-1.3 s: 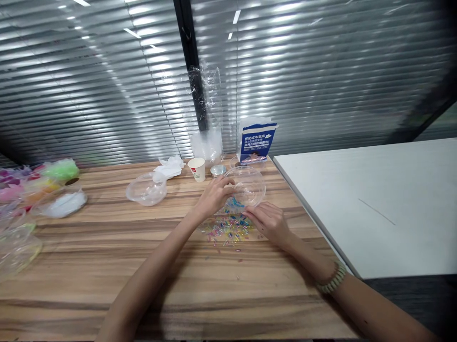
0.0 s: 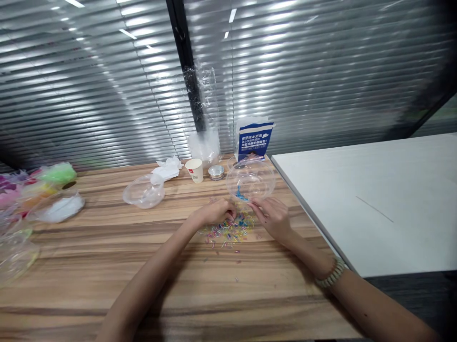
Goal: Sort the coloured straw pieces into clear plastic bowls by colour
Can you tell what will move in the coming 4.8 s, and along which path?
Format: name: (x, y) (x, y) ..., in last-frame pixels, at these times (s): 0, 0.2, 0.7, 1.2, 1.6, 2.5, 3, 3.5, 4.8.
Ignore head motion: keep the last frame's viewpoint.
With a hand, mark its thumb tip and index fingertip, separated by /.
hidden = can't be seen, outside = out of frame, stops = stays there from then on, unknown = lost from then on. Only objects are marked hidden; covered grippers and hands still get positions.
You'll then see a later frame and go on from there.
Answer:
clear plastic bowl: (251, 181) (251, 181) (244, 184) (240, 185) (240, 185) (238, 188) (241, 187) (244, 191) (235, 198)
left hand: (229, 217)/(234, 223) (227, 216)/(232, 221) (229, 198)/(231, 199) (218, 224)/(224, 228) (214, 227)/(222, 229) (227, 199)/(228, 201) (222, 220)/(226, 225) (222, 219)/(226, 225) (222, 204)/(227, 207)
right hand: (251, 205)/(249, 203) (251, 205)/(249, 203) (245, 209)/(243, 207) (244, 209)/(243, 209) (244, 209)/(243, 209) (242, 213)/(241, 211) (245, 211)/(244, 210) (247, 214)/(245, 213) (240, 223)/(239, 221)

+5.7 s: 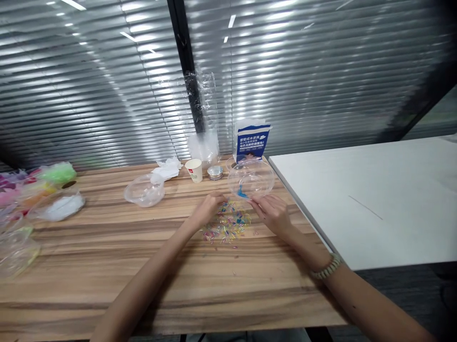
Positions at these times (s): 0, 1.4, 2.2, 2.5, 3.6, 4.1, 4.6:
clear plastic bowl: (251, 180) (246, 186) (241, 186) (241, 185) (241, 191) (245, 186) (244, 187)
left hand: (220, 203)/(228, 205) (220, 207)/(229, 207) (226, 192)/(227, 194) (228, 191)/(228, 193) (227, 193)/(228, 195) (215, 209)/(221, 212) (216, 210)/(221, 212)
right hand: (250, 202)/(249, 201) (247, 207)/(245, 206) (243, 209)/(241, 208) (243, 208)/(241, 206) (242, 214)/(241, 213) (245, 210)/(243, 207) (244, 211)/(242, 209)

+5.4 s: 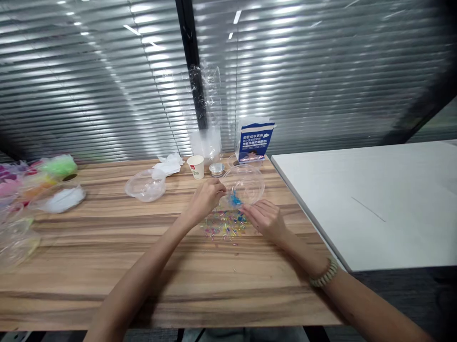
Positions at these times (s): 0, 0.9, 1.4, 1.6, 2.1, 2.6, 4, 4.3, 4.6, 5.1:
left hand: (225, 192)/(226, 195) (221, 211)/(226, 213) (220, 211)/(224, 214) (216, 207)/(223, 211) (228, 196)/(231, 200) (226, 227)/(230, 232) unknown

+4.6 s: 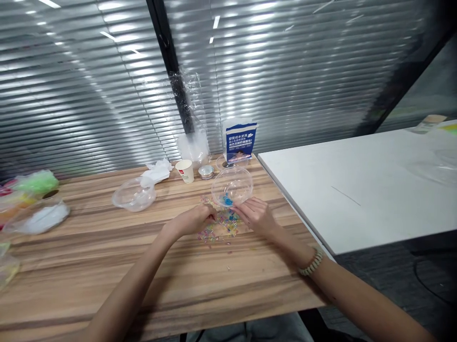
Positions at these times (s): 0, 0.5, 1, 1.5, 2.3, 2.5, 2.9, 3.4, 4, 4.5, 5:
clear plastic bowl: (232, 187) (232, 186) (227, 188) (236, 179) (233, 183) (229, 189) (239, 179) stops
left hand: (210, 218)/(215, 223) (210, 211)/(217, 216) (222, 200)/(222, 201) (224, 216)/(228, 220) (217, 196)/(221, 197) (217, 193)/(216, 196) (231, 212)/(236, 215) (229, 215)/(234, 221) (226, 215)/(235, 220) (228, 216)/(232, 221) (227, 212)/(231, 217)
right hand: (234, 208)/(234, 208) (235, 207)/(234, 207) (232, 211)/(231, 210) (238, 202)/(236, 200) (235, 208)/(233, 206) (232, 211)/(231, 209) (241, 197)/(238, 195) stops

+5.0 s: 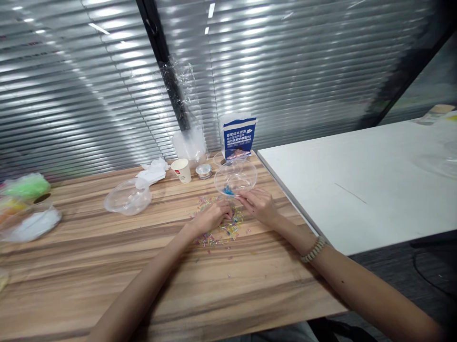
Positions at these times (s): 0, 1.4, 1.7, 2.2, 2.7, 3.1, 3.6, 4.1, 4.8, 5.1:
left hand: (226, 214)/(230, 220) (227, 198)/(229, 196) (230, 221)/(230, 221) (224, 214)/(228, 219) (225, 198)/(226, 198) (221, 195)/(223, 194) (224, 206)/(227, 207) (229, 208)/(233, 213) stops

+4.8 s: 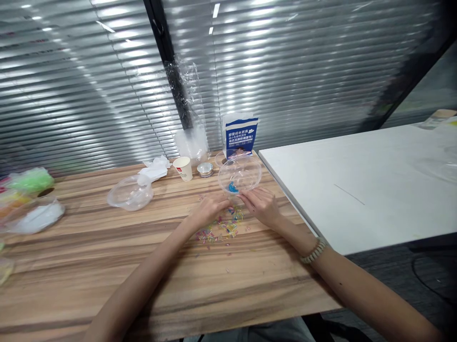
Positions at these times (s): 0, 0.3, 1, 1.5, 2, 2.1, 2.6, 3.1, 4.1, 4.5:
left hand: (228, 206)/(232, 208) (227, 209)/(231, 211) (222, 191)/(223, 192) (231, 208)/(234, 214) (230, 209)/(235, 213) (229, 202)/(235, 206) (236, 204)/(236, 206) (233, 217)/(237, 221) (228, 220)/(231, 224) (223, 228)/(230, 235)

